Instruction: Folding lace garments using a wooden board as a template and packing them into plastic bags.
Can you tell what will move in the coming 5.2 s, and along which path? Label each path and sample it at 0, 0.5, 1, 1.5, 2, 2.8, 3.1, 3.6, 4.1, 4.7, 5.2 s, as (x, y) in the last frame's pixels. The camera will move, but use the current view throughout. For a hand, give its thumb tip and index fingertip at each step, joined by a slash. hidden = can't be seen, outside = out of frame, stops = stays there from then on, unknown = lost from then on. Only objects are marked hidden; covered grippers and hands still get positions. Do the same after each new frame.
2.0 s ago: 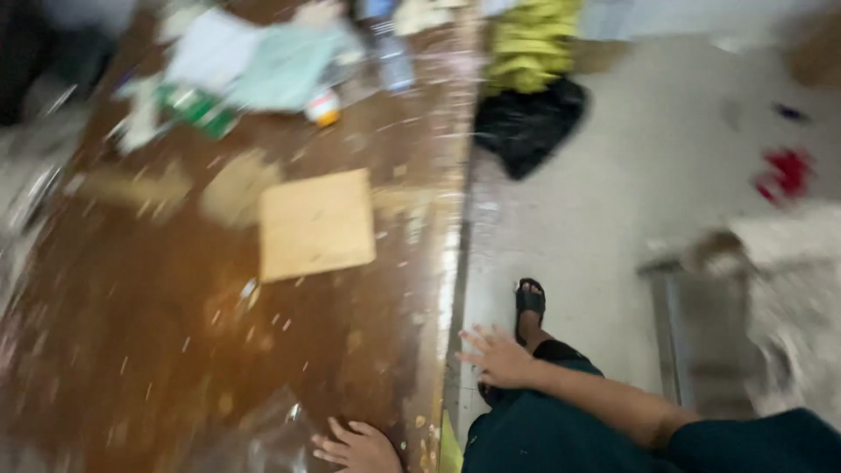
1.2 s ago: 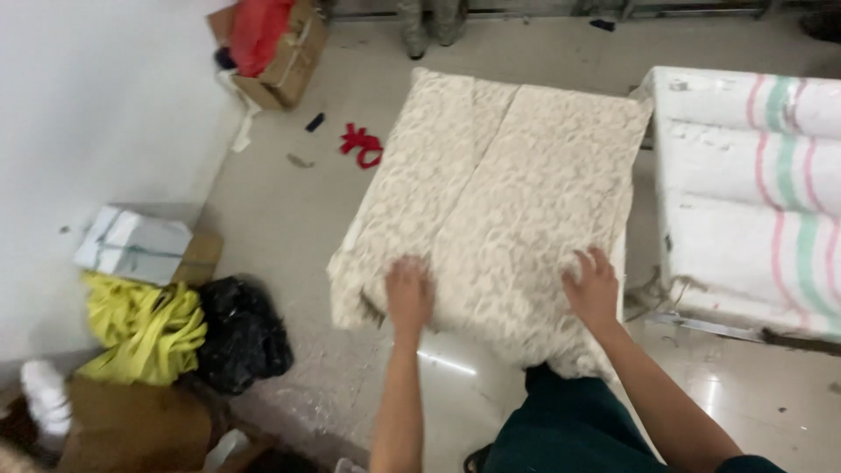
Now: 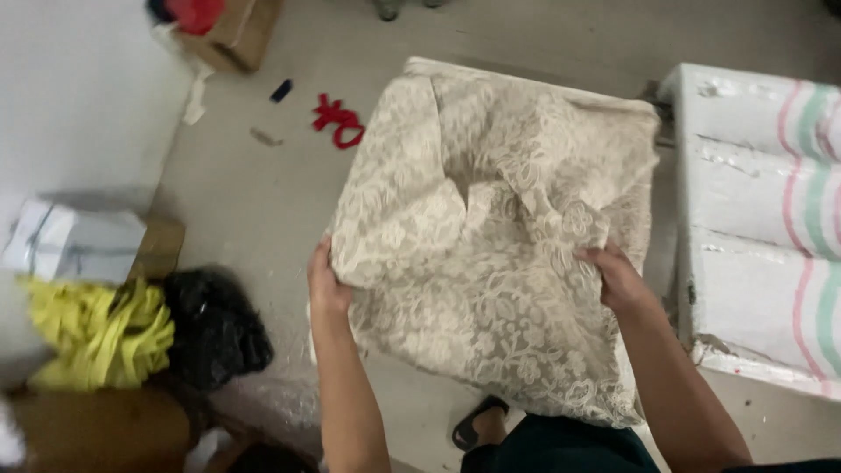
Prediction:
cream lace garment: (480, 217) outside outside outside outside (285, 413) (277, 421) (294, 408) (289, 411) (296, 408) (293, 398)
left hand: (331, 238)/(341, 230) outside outside outside unknown
right hand: (590, 254)/(588, 234) (454, 317)/(465, 325) (200, 417)/(222, 403) (17, 187)/(12, 211) outside (293, 226)/(293, 211) (278, 221)/(284, 219) (293, 208)/(299, 205) (253, 367)/(246, 370) (177, 443)/(181, 442) (77, 406)/(79, 407)

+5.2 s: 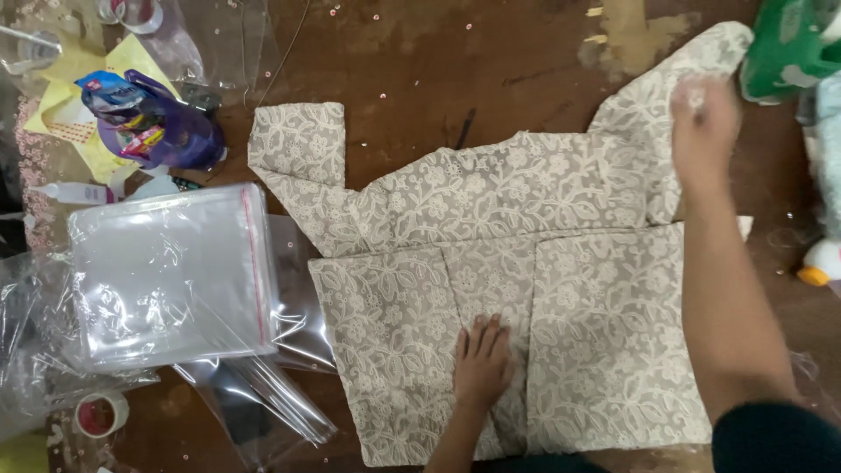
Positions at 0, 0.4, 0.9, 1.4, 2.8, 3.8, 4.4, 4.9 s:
cream lace garment: (519, 282) (518, 281) (506, 287) (493, 303) stops
square wooden board: hidden hidden hidden hidden hidden outside (494, 294) (490, 223)
left hand: (511, 357)/(506, 325) (412, 268)/(403, 243) (400, 277)/(384, 245) (442, 430)/(421, 393) outside/(520, 438) (518, 472)/(522, 439) (444, 377)/(432, 352) (430, 294)/(417, 276)
right hand: (684, 89)/(681, 93) (674, 245)/(677, 232) (656, 218)/(671, 181) (568, 408)/(583, 372) (667, 347)/(662, 354) outside (571, 310)/(567, 301) (679, 287)/(707, 269)

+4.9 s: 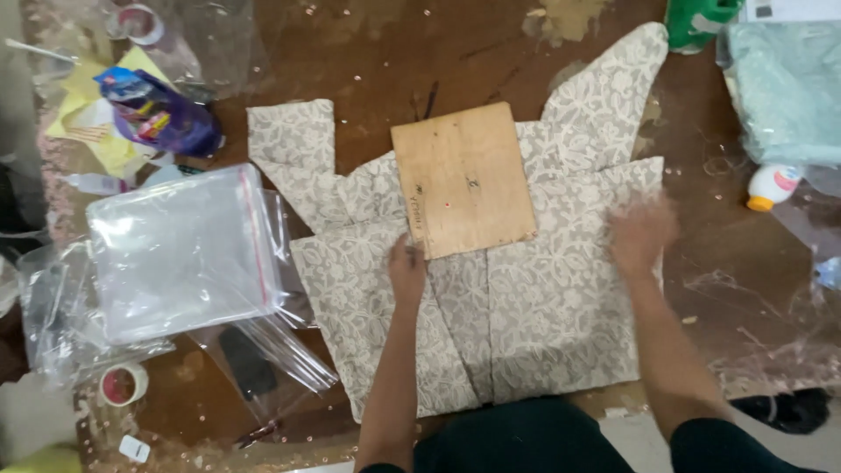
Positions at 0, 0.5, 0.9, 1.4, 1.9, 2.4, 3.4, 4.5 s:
cream lace garment: (480, 276) (480, 276) (480, 276) (503, 247) (525, 244) (534, 245) (544, 235) (540, 256)
left hand: (416, 249)/(405, 237) (388, 366)/(382, 354) (378, 398)/(360, 386) (362, 401)/(348, 381) (448, 418)/(459, 386) (394, 364)/(381, 341) (488, 378)/(476, 337) (495, 418)/(492, 382)
right hand: (627, 212)/(650, 195) (793, 418)/(825, 435) (677, 354)/(704, 338) (373, 375)/(372, 355) (466, 311)/(462, 282) (331, 285)/(334, 266) (491, 395)/(496, 364) (440, 345)/(437, 331)

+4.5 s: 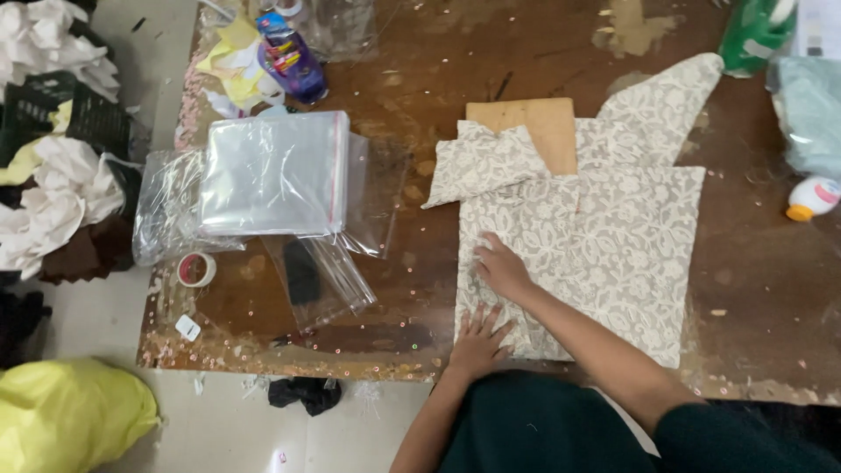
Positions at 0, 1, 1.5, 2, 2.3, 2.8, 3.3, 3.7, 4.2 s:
cream lace garment: (576, 236) (580, 241) (577, 249) (573, 236) (578, 246) (568, 234) (553, 231) (554, 229) (535, 226)
left hand: (513, 347)/(515, 319) (523, 343)/(521, 317) (527, 354)/(538, 331) (511, 359)/(513, 347) (526, 338)/(530, 313) (528, 335)/(530, 312) (508, 301)/(503, 283) (631, 316)/(630, 287) (561, 335)/(547, 342)
right hand: (477, 264)/(476, 256) (677, 253)/(678, 251) (690, 265)/(699, 249) (533, 354)/(536, 344) (615, 303)/(622, 285) (613, 225)/(632, 212) (493, 245)/(495, 229) (654, 208)/(657, 214) (542, 186)/(540, 174)

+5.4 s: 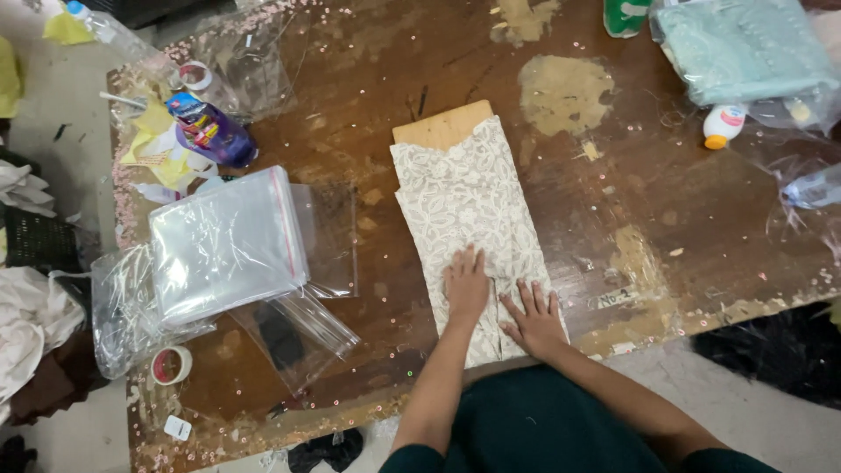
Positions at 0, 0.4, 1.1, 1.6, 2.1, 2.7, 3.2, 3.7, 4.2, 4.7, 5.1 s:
cream lace garment: (473, 236) (466, 233) (469, 199) (467, 203) (472, 239) (472, 239) (455, 196) (461, 212) (465, 224) (466, 227) (456, 223)
square wooden board: (443, 126) (443, 126) (443, 126) (443, 126) (443, 126) (443, 126) (443, 126) (429, 159) (433, 166) (437, 170) (450, 198)
left hand: (486, 283)/(482, 255) (351, 269)/(350, 270) (540, 192)/(548, 162) (504, 210)/(502, 191) (447, 314)/(436, 290) (434, 319)/(454, 295) (404, 237)/(412, 242) (417, 238)/(410, 250) (401, 222)/(406, 224) (415, 228)/(403, 237) (408, 258)/(384, 239)
right hand: (500, 326)/(500, 297) (506, 317)/(506, 291) (468, 249)/(472, 230) (465, 250)/(475, 241) (538, 314)/(529, 288) (531, 256)/(505, 233) (506, 193)/(514, 195) (512, 214)/(524, 220) (502, 183)/(505, 181) (487, 188)/(514, 197) (515, 207)/(521, 191)

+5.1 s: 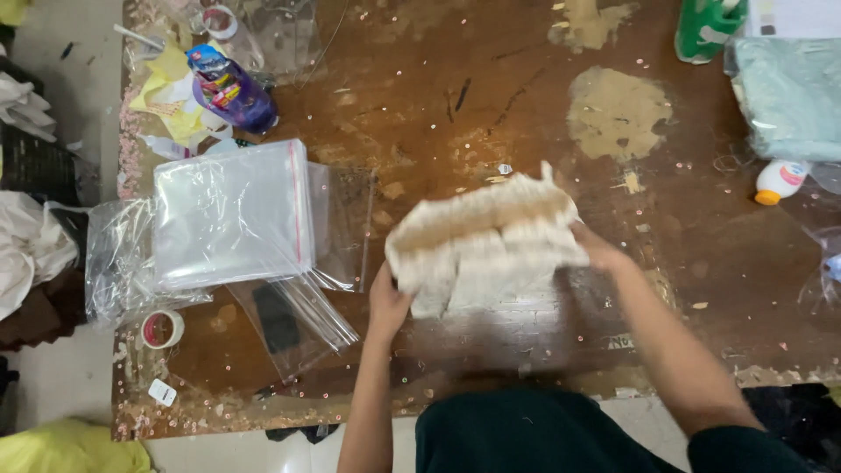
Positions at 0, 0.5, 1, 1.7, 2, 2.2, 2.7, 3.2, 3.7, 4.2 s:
cream lace garment: (484, 250) (483, 293) (491, 293) (498, 292) (505, 292) (507, 288) (504, 278) (478, 261) (475, 259) (455, 305)
square wooden board: (480, 218) (521, 365) (526, 365) (533, 364) (533, 364) (533, 364) (533, 364) (536, 323) (635, 270) (637, 292)
left hand: (427, 279)/(404, 254) (444, 348)/(427, 330) (461, 338)/(446, 332) (525, 278)/(529, 268) (561, 244)/(549, 242) (544, 221)/(533, 218) (467, 294)/(441, 278) (457, 306)/(443, 313) (458, 319)/(435, 324) (426, 355)/(411, 355)
right hand: (547, 241)/(555, 222) (527, 302)/(519, 278) (554, 301)/(564, 287) (544, 258)/(552, 252) (541, 260)/(545, 259) (548, 262)/(553, 259) (599, 311)/(615, 322) (558, 316)/(565, 308) (691, 301)/(716, 306) (492, 331)/(491, 301)

